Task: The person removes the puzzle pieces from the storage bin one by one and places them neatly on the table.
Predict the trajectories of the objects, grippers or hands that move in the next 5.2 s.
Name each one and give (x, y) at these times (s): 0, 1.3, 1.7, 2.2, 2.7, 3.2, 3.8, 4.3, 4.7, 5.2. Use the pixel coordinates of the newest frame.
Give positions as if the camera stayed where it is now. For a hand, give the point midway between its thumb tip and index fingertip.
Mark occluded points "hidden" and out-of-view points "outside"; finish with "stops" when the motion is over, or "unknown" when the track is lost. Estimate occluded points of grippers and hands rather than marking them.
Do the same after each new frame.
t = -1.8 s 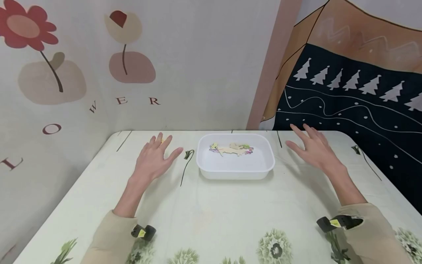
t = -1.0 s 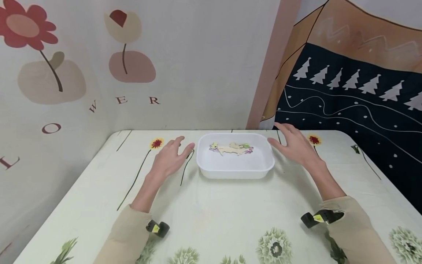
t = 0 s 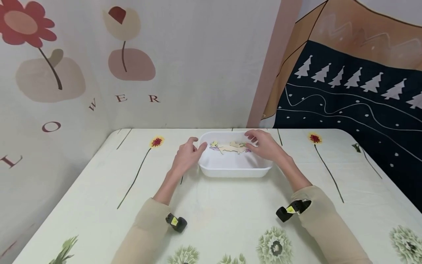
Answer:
pale yellow flower puzzle piece: (235, 144) (235, 144) (235, 144) (234, 144) (233, 141) (235, 138) (243, 134) (258, 132) (273, 133) (280, 140)
right hand: (240, 141) (236, 146) (236, 146) (235, 145) (234, 140) (236, 139) (245, 136) (262, 133) (278, 133) (283, 141)

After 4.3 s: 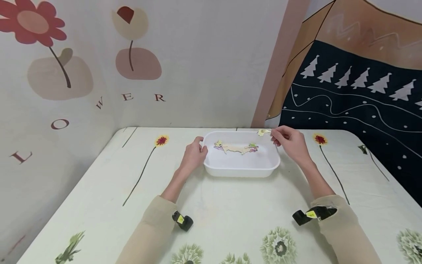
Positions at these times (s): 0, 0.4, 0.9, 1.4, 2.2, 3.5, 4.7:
pale yellow flower puzzle piece: (263, 132) (278, 133) (285, 141) (284, 150) stops
right hand: (267, 133) (283, 133) (288, 142) (286, 151) (288, 152) (282, 138) (250, 142)

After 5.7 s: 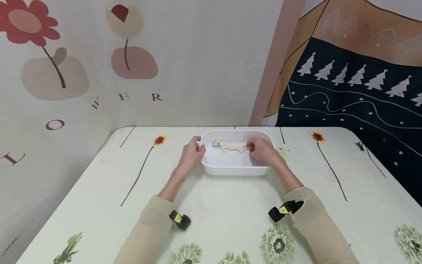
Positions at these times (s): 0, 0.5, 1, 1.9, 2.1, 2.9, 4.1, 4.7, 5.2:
purple flower puzzle piece: (251, 149) (251, 150) (248, 151) (241, 143) (242, 141) (262, 131) (290, 138) (295, 150) (296, 151)
right hand: (244, 150) (244, 151) (241, 156) (238, 144) (240, 143) (261, 135) (288, 139) (295, 149) (297, 149)

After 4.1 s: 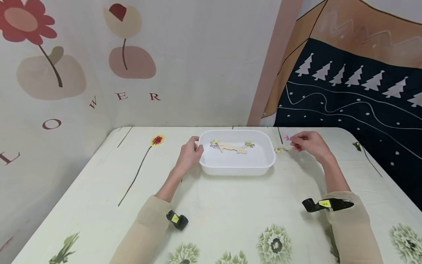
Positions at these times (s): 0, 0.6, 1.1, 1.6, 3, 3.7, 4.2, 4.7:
purple flower puzzle piece: (288, 138) (293, 150) stops
right hand: (286, 139) (293, 150) (295, 149) (293, 141) (257, 135) (241, 141) (240, 146) (240, 153)

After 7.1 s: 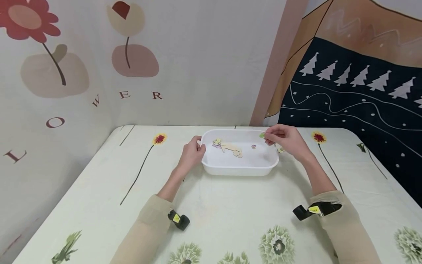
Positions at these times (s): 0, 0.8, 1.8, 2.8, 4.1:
green leaf puzzle piece: (262, 135) (284, 136) (306, 150) stops
right hand: (261, 135) (284, 134) (305, 147) (306, 139) (257, 135)

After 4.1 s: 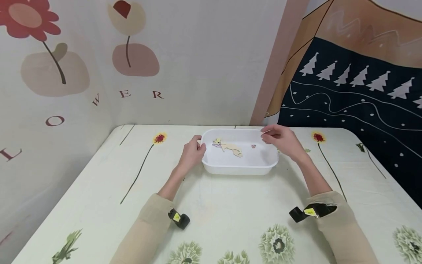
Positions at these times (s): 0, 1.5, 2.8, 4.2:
small pink puzzle piece: (254, 146) (251, 149) (247, 156) (246, 139)
right hand: (257, 134) (239, 153) (240, 161) (243, 141)

